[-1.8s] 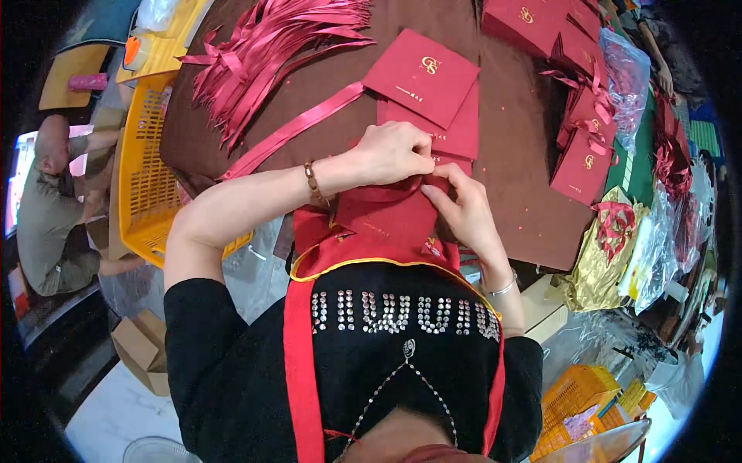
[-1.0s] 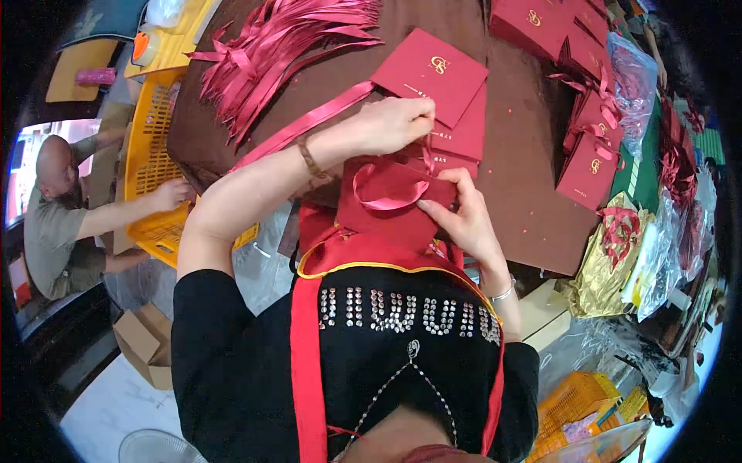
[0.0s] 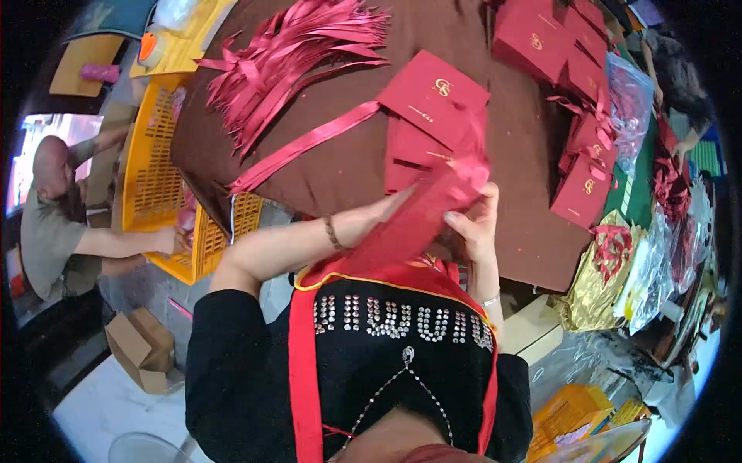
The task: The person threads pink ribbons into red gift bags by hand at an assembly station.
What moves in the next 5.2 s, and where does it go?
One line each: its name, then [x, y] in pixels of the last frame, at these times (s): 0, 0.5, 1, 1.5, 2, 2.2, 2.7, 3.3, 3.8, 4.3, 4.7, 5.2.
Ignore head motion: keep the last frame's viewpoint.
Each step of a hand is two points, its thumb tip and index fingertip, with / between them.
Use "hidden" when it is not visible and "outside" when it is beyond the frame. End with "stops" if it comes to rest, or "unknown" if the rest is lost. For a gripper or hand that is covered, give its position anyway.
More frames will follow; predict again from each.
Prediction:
red gift bag with gold logo: [417, 214] [431, 196] [422, 204] [421, 215] [422, 216] [421, 214] [424, 214] [424, 222] [426, 234] [412, 230] [404, 229] [407, 219]
pink satin ribbon: [470, 171] [447, 138] [439, 147] [447, 156] [451, 154] [450, 157] [453, 158] [454, 161] [455, 164] [453, 171] [453, 189] [440, 167]
pink satin ribbon: [306, 144] [306, 144] [291, 151] [364, 123] [376, 68] [390, 70] [427, 136] [405, 125] [397, 132] [402, 123] [396, 125] [379, 164]
small bunch of pink ribbons: [304, 146] [304, 146] [304, 146] [340, 90] [367, 56] [404, 64] [402, 81] stops
left hand: [453, 178]/[461, 162] [417, 152]/[414, 135] [386, 107]/[385, 94] [362, 132]/[361, 128] [401, 1]/[395, 2] [401, 32]/[396, 21] [411, 135]/[408, 129] [423, 189]/[416, 185] [424, 202]/[424, 198] [432, 183]/[425, 182] [419, 201]/[411, 196] [403, 104]/[388, 100]
right hand: [448, 214]/[477, 181] [490, 181]/[490, 170] [436, 186]/[446, 164] [439, 191]/[446, 184] [444, 188]/[449, 179] [444, 190]/[445, 181] [446, 189]/[443, 182] [439, 196]/[442, 182] [443, 201]/[444, 189] [435, 206]/[440, 193] [421, 215]/[426, 202] [426, 208]/[431, 186]

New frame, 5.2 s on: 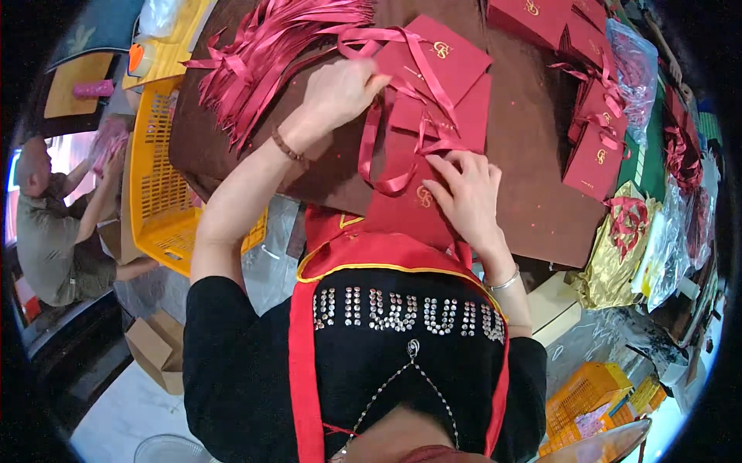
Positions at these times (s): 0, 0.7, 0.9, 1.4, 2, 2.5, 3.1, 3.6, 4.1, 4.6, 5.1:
red gift bag with gold logo: [412, 199] [420, 211] [424, 211] [423, 213] [436, 220] [444, 232] [420, 226] [404, 221] [398, 223] [396, 213] [397, 201]
pink satin ribbon: [441, 142] [440, 136] [442, 142] [444, 142] [444, 144] [443, 144] [434, 135] hidden hidden hidden [403, 133]
pink satin ribbon: [369, 145] [452, 160] [452, 162] [378, 168] [376, 173] [385, 178] [390, 190] [394, 200] [407, 208] [437, 183] [424, 182]
left hand: [394, 80]/[379, 78] [438, 168]/[451, 161] [440, 171]/[454, 164] [442, 178]/[451, 170] [444, 187]/[444, 181] [446, 200]/[447, 196] [445, 188]/[439, 180] [441, 192]/[429, 188] [446, 187]/[437, 183] [449, 145]/[441, 139] [456, 84]/[456, 87]
right hand: [430, 186]/[433, 163] [450, 199]/[464, 175] [462, 199]/[470, 177] [464, 195]/[468, 186] [465, 188]/[464, 195] [463, 195]/[461, 196] [451, 206]/[454, 193] [446, 207]/[449, 196] [449, 204]/[453, 194] [433, 213]/[443, 192] [431, 215]/[443, 189]

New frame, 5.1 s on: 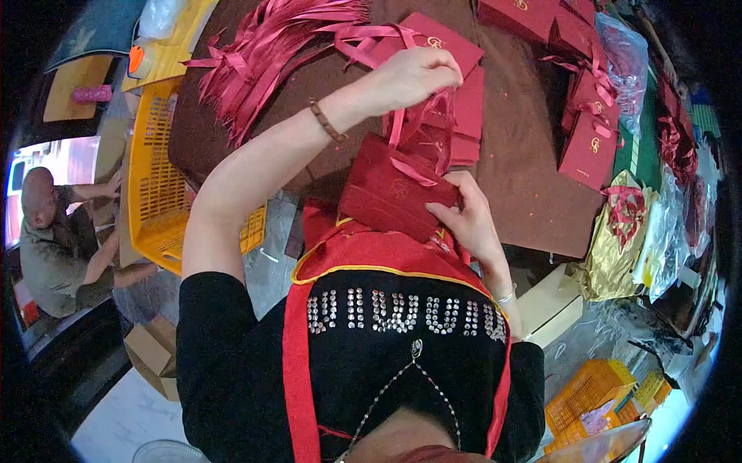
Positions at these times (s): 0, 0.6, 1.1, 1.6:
red gift bag with gold logo: [397, 191] [469, 132] [550, 139] [561, 158]
pink satin ribbon: [423, 168] [508, 111] [580, 113] [579, 130]
left hand: [451, 75]/[451, 79] [441, 148]/[444, 122] [442, 181]/[459, 151] [382, 68]/[402, 50]
right hand: [431, 205]/[442, 179] [508, 162]/[533, 143] [572, 172]/[582, 162] [495, 123]/[500, 103]

